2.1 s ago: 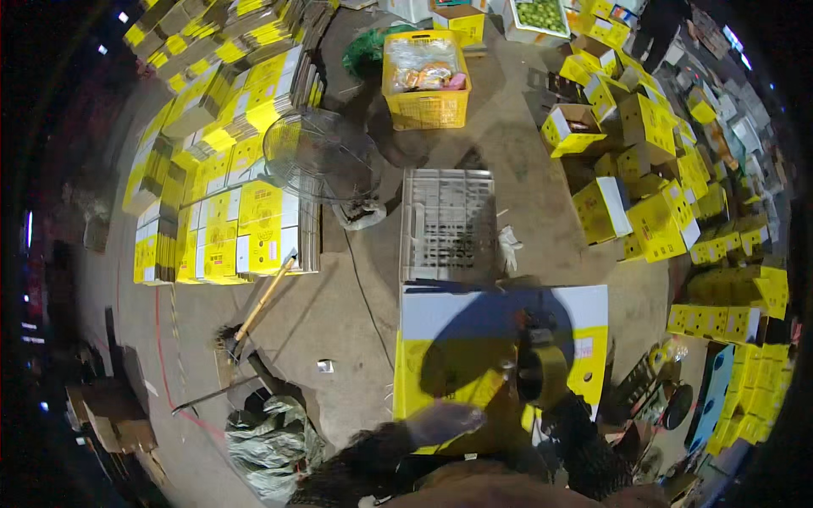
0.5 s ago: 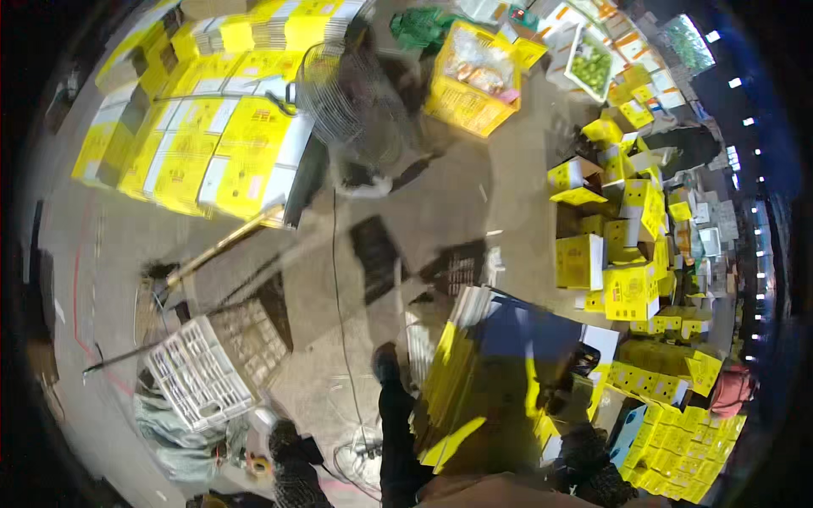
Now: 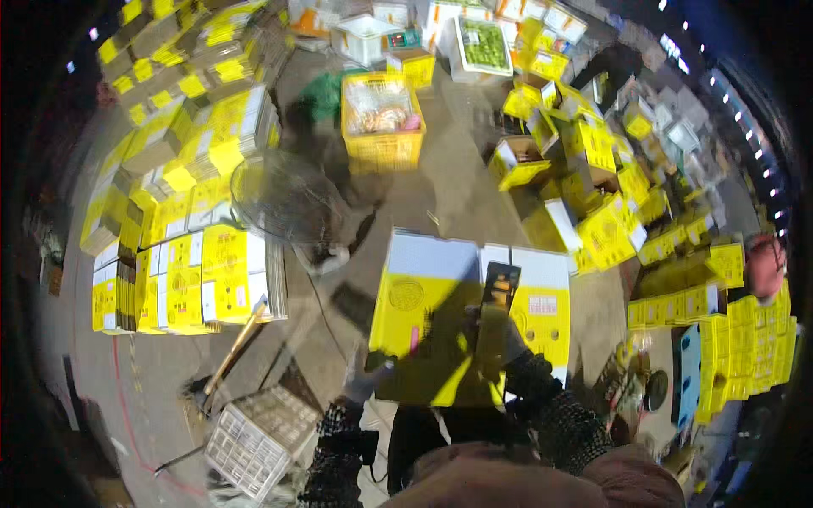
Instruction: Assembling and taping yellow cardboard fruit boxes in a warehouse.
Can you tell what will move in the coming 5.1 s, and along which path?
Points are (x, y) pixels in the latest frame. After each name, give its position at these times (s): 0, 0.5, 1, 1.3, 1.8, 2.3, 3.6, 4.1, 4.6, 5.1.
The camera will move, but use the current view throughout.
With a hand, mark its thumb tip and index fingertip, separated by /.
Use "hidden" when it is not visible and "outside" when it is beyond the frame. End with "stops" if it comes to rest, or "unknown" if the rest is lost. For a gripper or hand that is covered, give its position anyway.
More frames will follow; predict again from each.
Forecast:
orange tape dispenser: (494, 317) (522, 340) (514, 353) (503, 360) (505, 355) (573, 342) (531, 300) (745, 266) (592, 298) (607, 328)
stack of flat yellow boxes: (467, 324) (489, 309) stops
yellow cardboard fruit box: hidden hidden hidden hidden (479, 319) (467, 297) (513, 339) (528, 324) (512, 336) (537, 336)
left hand: (381, 362)/(368, 345) (477, 355)/(474, 349) (466, 350)/(456, 353) (460, 350)/(456, 348) (447, 282)/(435, 247) (434, 261)/(425, 244) (470, 309)/(473, 265) (532, 314)/(527, 256) (502, 271)/(497, 234) (560, 310)/(551, 305)
right hand: (487, 323)/(475, 312) (526, 352)/(520, 338) (471, 322)/(465, 316) (460, 322)/(455, 317) (520, 375)/(513, 343) (574, 357)/(579, 332) (543, 325)/(529, 316) (733, 273)/(726, 246) (616, 327)/(606, 296) (622, 358)/(624, 324)

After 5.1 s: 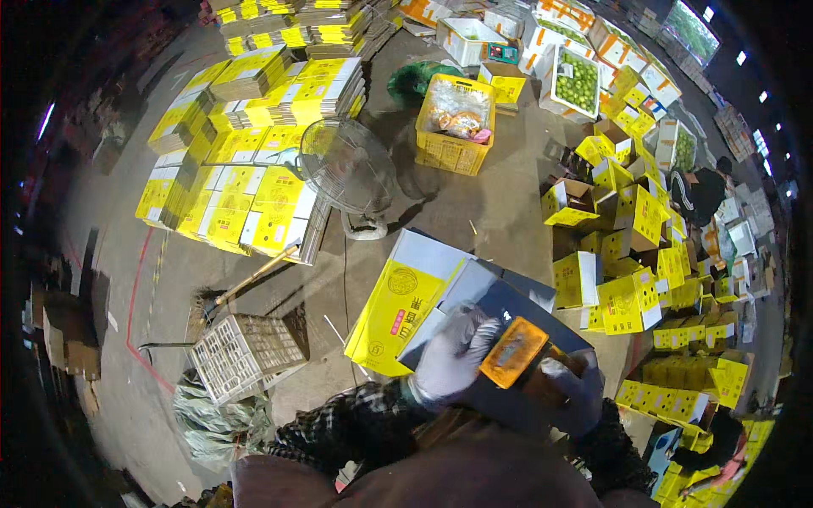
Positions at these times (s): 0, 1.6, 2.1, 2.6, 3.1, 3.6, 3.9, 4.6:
orange tape dispenser: (527, 362) (559, 382) (558, 362) (558, 379) (584, 341) (562, 340) (528, 342) (555, 378)
yellow cardboard fruit box: (498, 356) (726, 151) hidden hidden hidden hidden hidden hidden
yellow cardboard fruit box: hidden (440, 305) (476, 336) (449, 286) (483, 311) (471, 338) (482, 341) (493, 347)
left hand: (493, 328)/(489, 322) (425, 273)/(419, 244) (424, 334)/(435, 313) (427, 291)/(428, 270) (471, 318)/(485, 281) (461, 260)/(472, 253) (484, 315)/(493, 304) (461, 298)/(452, 275)
right hand: (533, 396)/(542, 365) (556, 389)/(550, 378) (554, 379)/(578, 347) (568, 394)/(570, 370) (583, 337)/(573, 320) (554, 353)/(558, 315) (536, 380)/(543, 341) (563, 412)/(562, 366)

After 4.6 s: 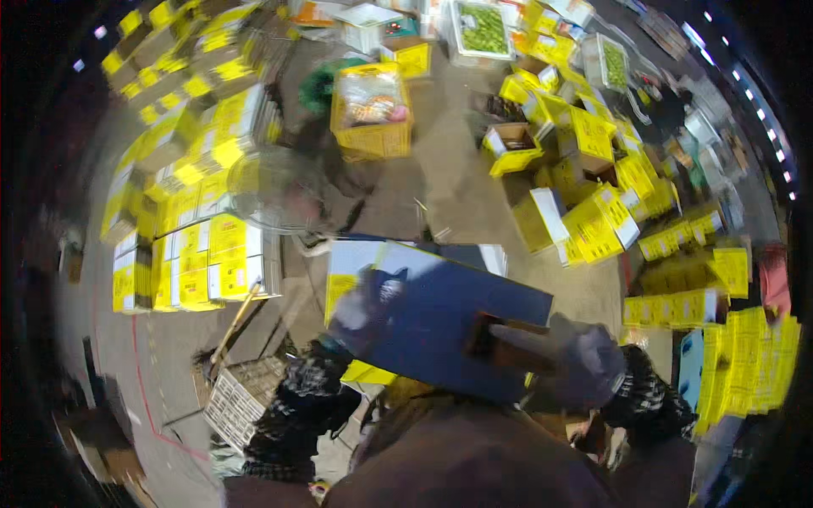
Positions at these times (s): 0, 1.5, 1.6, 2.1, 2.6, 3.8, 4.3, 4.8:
orange tape dispenser: (508, 345) (533, 355) (521, 329) (555, 350) (480, 314) (453, 322) (440, 344) (542, 362)
yellow cardboard fruit box: hidden (411, 299) (412, 327) (406, 333) (422, 342) (446, 328) (448, 325) (445, 335)
left hand: (394, 289)/(381, 269) (333, 308)/(348, 296) (354, 351)/(374, 323) (332, 309)/(324, 297) (383, 311)/(365, 284) (398, 314)/(399, 293) (356, 305)/(337, 284) (387, 307)/(371, 298)
right hand: (530, 378)/(509, 332) (537, 342)/(530, 320) (535, 334)/(537, 300) (547, 331)/(532, 317) (473, 303)/(448, 306) (474, 339)/(470, 314) (464, 365)/(441, 328) (546, 369)/(538, 355)

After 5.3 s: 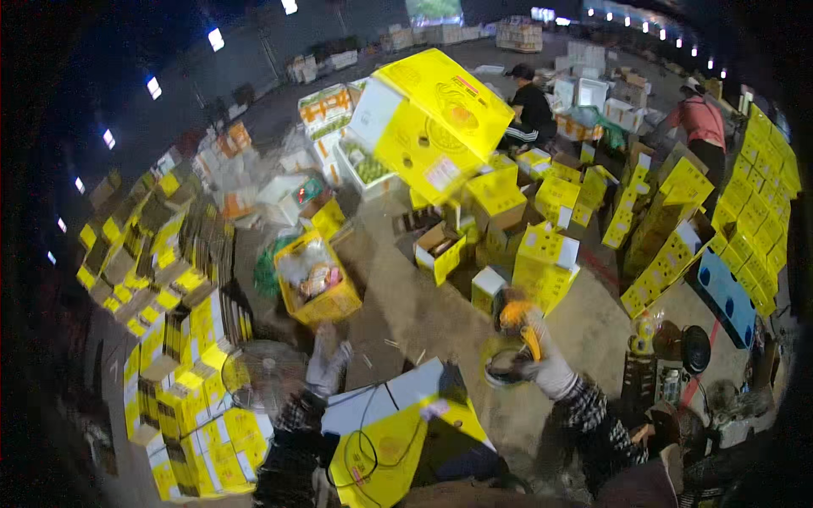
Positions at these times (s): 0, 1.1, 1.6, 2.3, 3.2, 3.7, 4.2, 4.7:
orange tape dispenser: (516, 343) (428, 444) (403, 423) (387, 433) (354, 457) (494, 441) (522, 383) (441, 433)
yellow cardboard fruit box: (406, 434) (373, 426) (383, 448) (393, 449) (413, 439) (395, 452) (464, 97) (464, 97)
left hand: (344, 351)/(327, 325) (320, 435)/(309, 425) (368, 439)/(358, 413) (342, 430)/(340, 413) (348, 430)/(335, 419) (342, 448)/(329, 433) (381, 387)/(363, 370) (334, 413)/(337, 405)
right hand: (517, 368)/(518, 322) (446, 449)/(431, 408) (417, 452)/(407, 441) (384, 442)/(375, 419) (378, 471)/(350, 447) (494, 440)/(486, 432) (528, 395)/(525, 375) (451, 439)/(447, 405)

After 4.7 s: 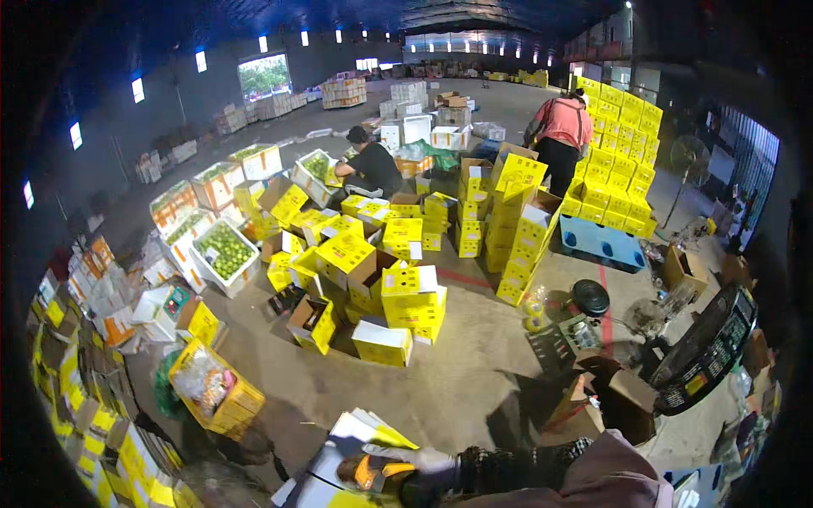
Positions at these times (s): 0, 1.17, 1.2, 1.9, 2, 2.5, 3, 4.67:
orange tape dispenser: (379, 474) (306, 498) (307, 493) (332, 487) (322, 501) outside (437, 451) (372, 461)
yellow cardboard fruit box: (349, 485) (346, 495) (349, 494) outside outside (347, 505) (351, 502) hidden
left hand: outside/(282, 501) (314, 469)/(305, 456) (313, 471)/(304, 457) (302, 505)/(289, 488) (285, 506)/(265, 499) outside outside outside
right hand: (389, 474)/(367, 449) (342, 507)/(334, 506) (343, 504)/(335, 502) (342, 495)/(316, 476) (347, 498)/(320, 492) outside (460, 435)/(420, 445) (391, 463)/(366, 435)

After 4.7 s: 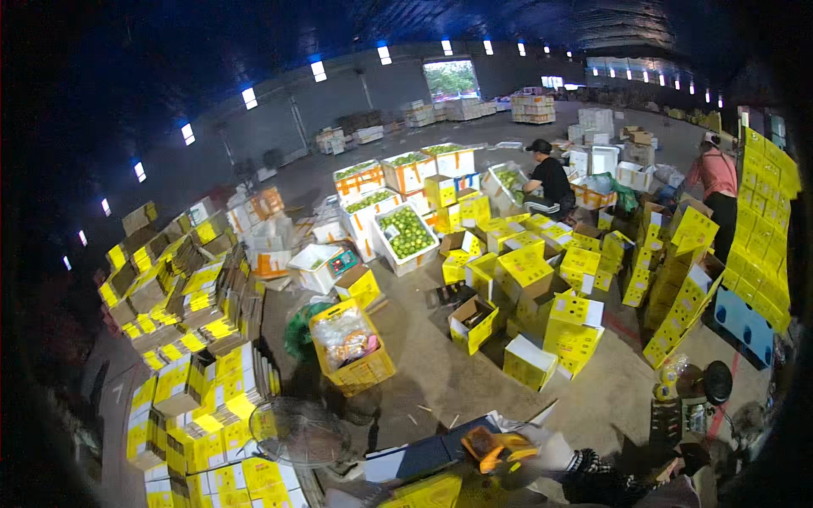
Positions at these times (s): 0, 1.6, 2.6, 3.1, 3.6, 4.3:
orange tape dispenser: (500, 452) (462, 460) (446, 474) (535, 478) (574, 437) (502, 455)
yellow cardboard fruit box: (438, 483) (456, 479) (479, 476) (450, 480) (515, 208) hidden
left hand: (388, 496)/(394, 483) (402, 463)/(396, 445) (405, 470)/(380, 461) (402, 463)/(379, 450) (423, 462)/(409, 443) (417, 504)/(413, 491)
right hand: (514, 460)/(510, 427) (471, 472)/(456, 456) (468, 484)/(445, 468) (528, 472)/(526, 468) (577, 454)/(569, 433) (511, 467)/(508, 435)

